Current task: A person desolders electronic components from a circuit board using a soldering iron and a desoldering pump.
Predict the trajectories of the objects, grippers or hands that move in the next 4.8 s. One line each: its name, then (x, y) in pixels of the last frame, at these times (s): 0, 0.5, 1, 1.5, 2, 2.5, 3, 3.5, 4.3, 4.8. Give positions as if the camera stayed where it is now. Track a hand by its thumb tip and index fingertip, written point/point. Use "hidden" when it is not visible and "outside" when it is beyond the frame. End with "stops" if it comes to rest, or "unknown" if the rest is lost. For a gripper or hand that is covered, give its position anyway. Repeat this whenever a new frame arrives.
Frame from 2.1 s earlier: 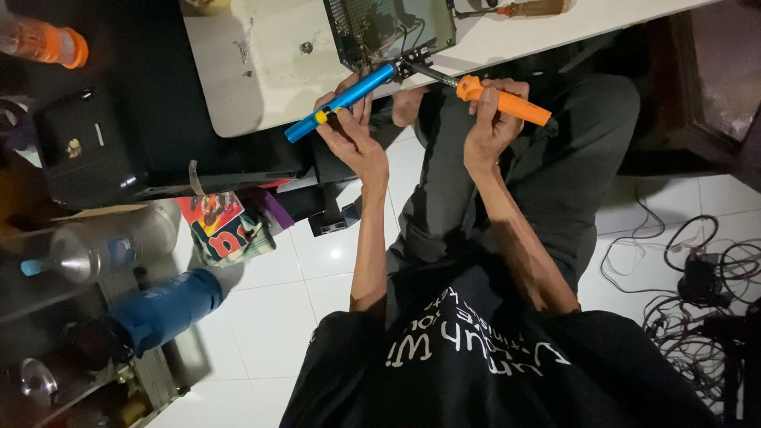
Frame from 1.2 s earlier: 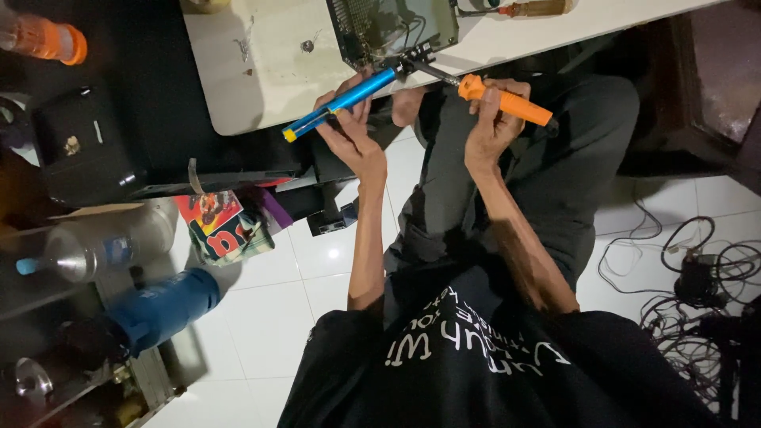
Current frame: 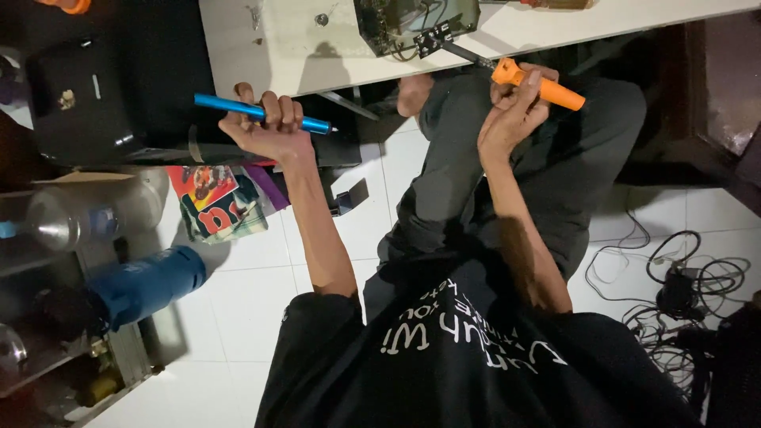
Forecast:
blue desoldering pump: (264, 114) (311, 77) (344, 76) (356, 76) stops
left hand: (232, 108)/(251, 106) (299, 74)/(292, 43) (343, 82)/(330, 64) (361, 82)/(343, 65) (362, 80)/(344, 64) (361, 81)/(342, 63) (361, 80)/(343, 63) (361, 82)/(342, 63) (363, 83)/(347, 63) (366, 83)/(351, 66)
right hand: (536, 77)/(524, 70) (524, 77)/(521, 74) (516, 76)/(511, 73) stops

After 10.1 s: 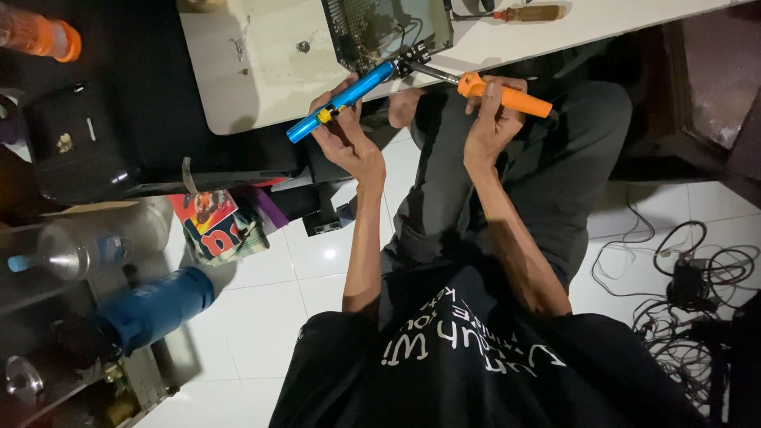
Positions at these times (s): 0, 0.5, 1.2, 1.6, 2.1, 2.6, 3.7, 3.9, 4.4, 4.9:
blue desoldering pump: (341, 101) (341, 101) (341, 101) (343, 101) (343, 99) (297, 103) (252, 134) (249, 102) (268, 18) (266, 49)
orange soldering iron: (489, 92) (488, 91) (487, 91) (488, 93) (489, 92) (503, 95) (497, 96) (498, 95) (506, 95) (517, 90)
left hand: (346, 106)/(330, 92) (347, 106)/(330, 92) (346, 105)/(333, 90) (347, 106)/(338, 94) (348, 104)/(338, 92) (296, 110)/(265, 89) (213, 132)/(227, 117) (224, 92)/(239, 99) (283, 25)/outside (351, 88)/(343, 83)
right hand: (492, 87)/(490, 83) (491, 87)/(488, 83) (491, 86)/(488, 85) (491, 86)/(487, 83) (491, 87)/(488, 84) (512, 91)/(503, 85) (509, 85)/(494, 81) (509, 87)/(496, 84) (513, 92)/(505, 88) (527, 86)/(520, 81)

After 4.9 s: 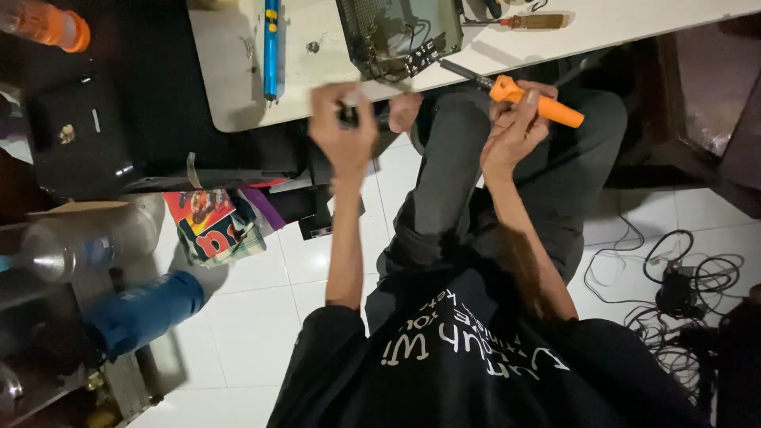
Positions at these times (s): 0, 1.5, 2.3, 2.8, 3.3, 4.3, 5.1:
orange soldering iron: (521, 96) (484, 110) stops
left hand: (358, 89)/(350, 84) (415, 78)/(399, 62) stops
right hand: (531, 93)/(524, 87) (472, 112)/(482, 100) stops

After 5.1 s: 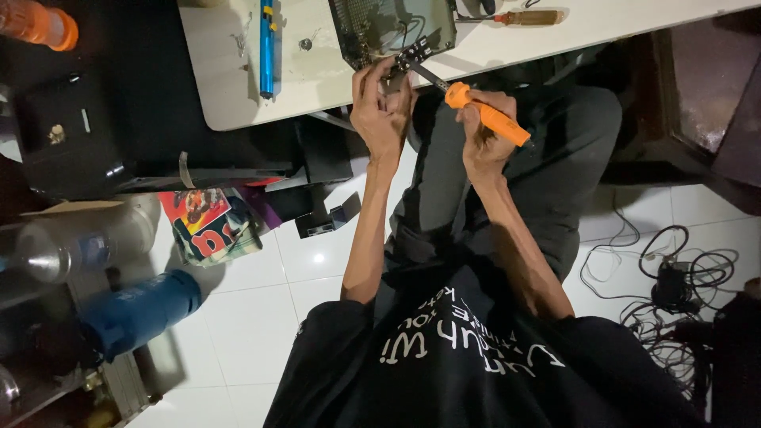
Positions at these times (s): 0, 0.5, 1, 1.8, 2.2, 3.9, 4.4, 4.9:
orange soldering iron: (476, 107) (481, 109) (478, 107) (476, 104) (541, 102) hidden hidden hidden
small circuit board with wires: (411, 55) (412, 54) (413, 54) (411, 55) (412, 55) (421, 66) (415, 71) (411, 69)
left hand: (409, 77)/(391, 59) (408, 77)/(391, 58) (408, 77)/(392, 58) (408, 78)/(393, 58) (405, 77)/(389, 58) (415, 81)/(400, 63) (415, 85)/(398, 67) (413, 94)/(388, 65)
right hand: (466, 108)/(476, 97) (473, 107)/(479, 99) (468, 107)/(477, 97) (468, 104)/(477, 94) (550, 99)/(546, 90) unknown

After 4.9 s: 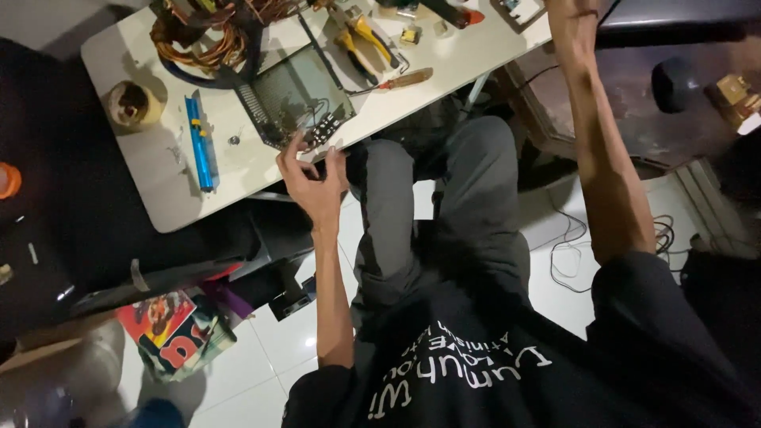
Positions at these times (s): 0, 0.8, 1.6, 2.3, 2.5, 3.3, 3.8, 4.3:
small circuit board with wires: (322, 131) (322, 129) (294, 150) (290, 164) (287, 164) (288, 160) (296, 164) (299, 162)
left hand: (332, 150)/(301, 133) (331, 141)/(303, 118) (309, 158)/(291, 139) (300, 176)/(279, 162) (298, 176)/(278, 163) (292, 174)/(275, 160) (294, 177)/(287, 168) (299, 176)/(293, 167)
right hand: outside (406, 49)/(410, 45) (378, 128)/(372, 118) (317, 154)/(309, 147) (306, 152)/(296, 142) (303, 143)/(301, 138) (313, 163)/(313, 161) (315, 161)/(315, 160)

